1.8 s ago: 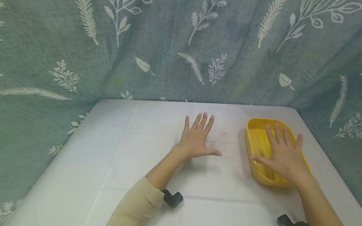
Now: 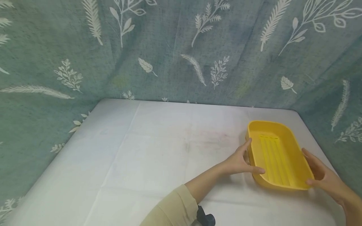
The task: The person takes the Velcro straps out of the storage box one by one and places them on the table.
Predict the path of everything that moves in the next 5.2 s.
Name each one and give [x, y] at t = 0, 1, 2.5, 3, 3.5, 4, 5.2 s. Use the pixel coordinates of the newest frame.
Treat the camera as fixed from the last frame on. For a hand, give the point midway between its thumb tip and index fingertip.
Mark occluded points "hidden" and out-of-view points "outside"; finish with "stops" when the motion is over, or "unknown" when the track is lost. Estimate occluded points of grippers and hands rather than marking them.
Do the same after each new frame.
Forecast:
yellow plastic storage box: [279, 155] [274, 154] [251, 151] [243, 150] [234, 149] [227, 148] [213, 148]
left hand: [249, 151] [247, 156] [224, 152] [215, 151] [207, 151] unknown
right hand: [292, 160] [287, 163] [263, 158] [254, 157] [245, 157] [237, 157] [225, 157]

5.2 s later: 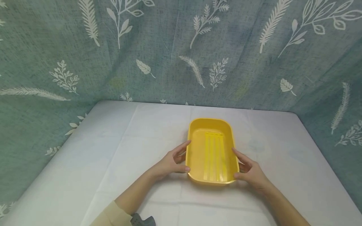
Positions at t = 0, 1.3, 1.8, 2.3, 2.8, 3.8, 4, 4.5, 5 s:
left hand: [184, 154] [180, 151] [178, 140] [188, 124] [202, 121] [214, 134] [215, 136] [214, 139] [214, 142]

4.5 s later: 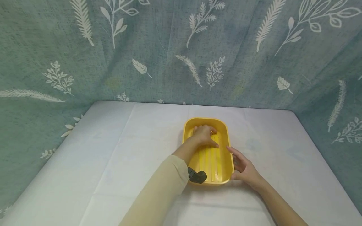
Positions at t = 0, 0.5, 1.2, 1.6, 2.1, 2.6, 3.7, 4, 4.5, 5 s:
yellow Velcro strap: [219, 158] [219, 158] [218, 152] [217, 148] [218, 144] [216, 135] [187, 122] [178, 125] [166, 138] [166, 148]
left hand: [211, 138] [212, 141] [215, 134] [217, 128] [218, 123] [211, 118] [182, 107] [172, 111] [163, 123] [164, 133]

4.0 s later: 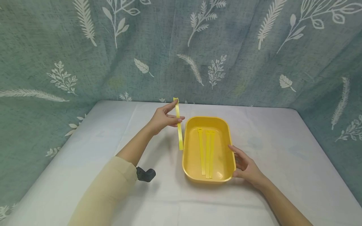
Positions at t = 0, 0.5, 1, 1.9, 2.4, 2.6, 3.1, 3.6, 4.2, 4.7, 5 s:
yellow Velcro strap: [179, 124] [169, 137] [168, 147] [173, 149] [173, 152] [174, 152] [174, 141] stops
left hand: [174, 110] [165, 122] [166, 132] [169, 138] [168, 140] [168, 141] [168, 133] [173, 117] [190, 111] [205, 119] [208, 126]

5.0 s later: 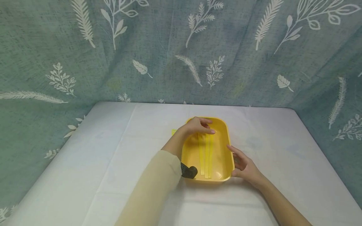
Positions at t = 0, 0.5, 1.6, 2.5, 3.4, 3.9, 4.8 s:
yellow Velcro strap: [211, 154] [211, 154] [212, 153] [218, 147] [225, 140] [227, 137] [229, 132]
yellow Velcro strap: [207, 154] [207, 154] [207, 154] [212, 154] [217, 150] [218, 149] [217, 147]
left hand: [207, 127] [207, 134] [210, 138] [215, 127] [221, 121] [223, 116] [224, 113]
right hand: [222, 157] [222, 157] [221, 157] [221, 157] [220, 156] [220, 155] [214, 156]

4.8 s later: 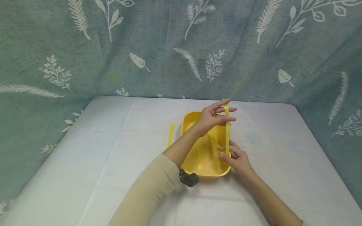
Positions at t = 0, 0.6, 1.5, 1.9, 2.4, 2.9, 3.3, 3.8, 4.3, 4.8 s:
yellow Velcro strap: [228, 128] [218, 122] [201, 114] [188, 113] [170, 118] [159, 134] [156, 145] [159, 146] stops
yellow Velcro strap: [215, 143] [212, 148] [210, 150] stops
left hand: [224, 108] [209, 98] [192, 91] [181, 91] [164, 99] [156, 115] [154, 126] [158, 130] [157, 131] [157, 132]

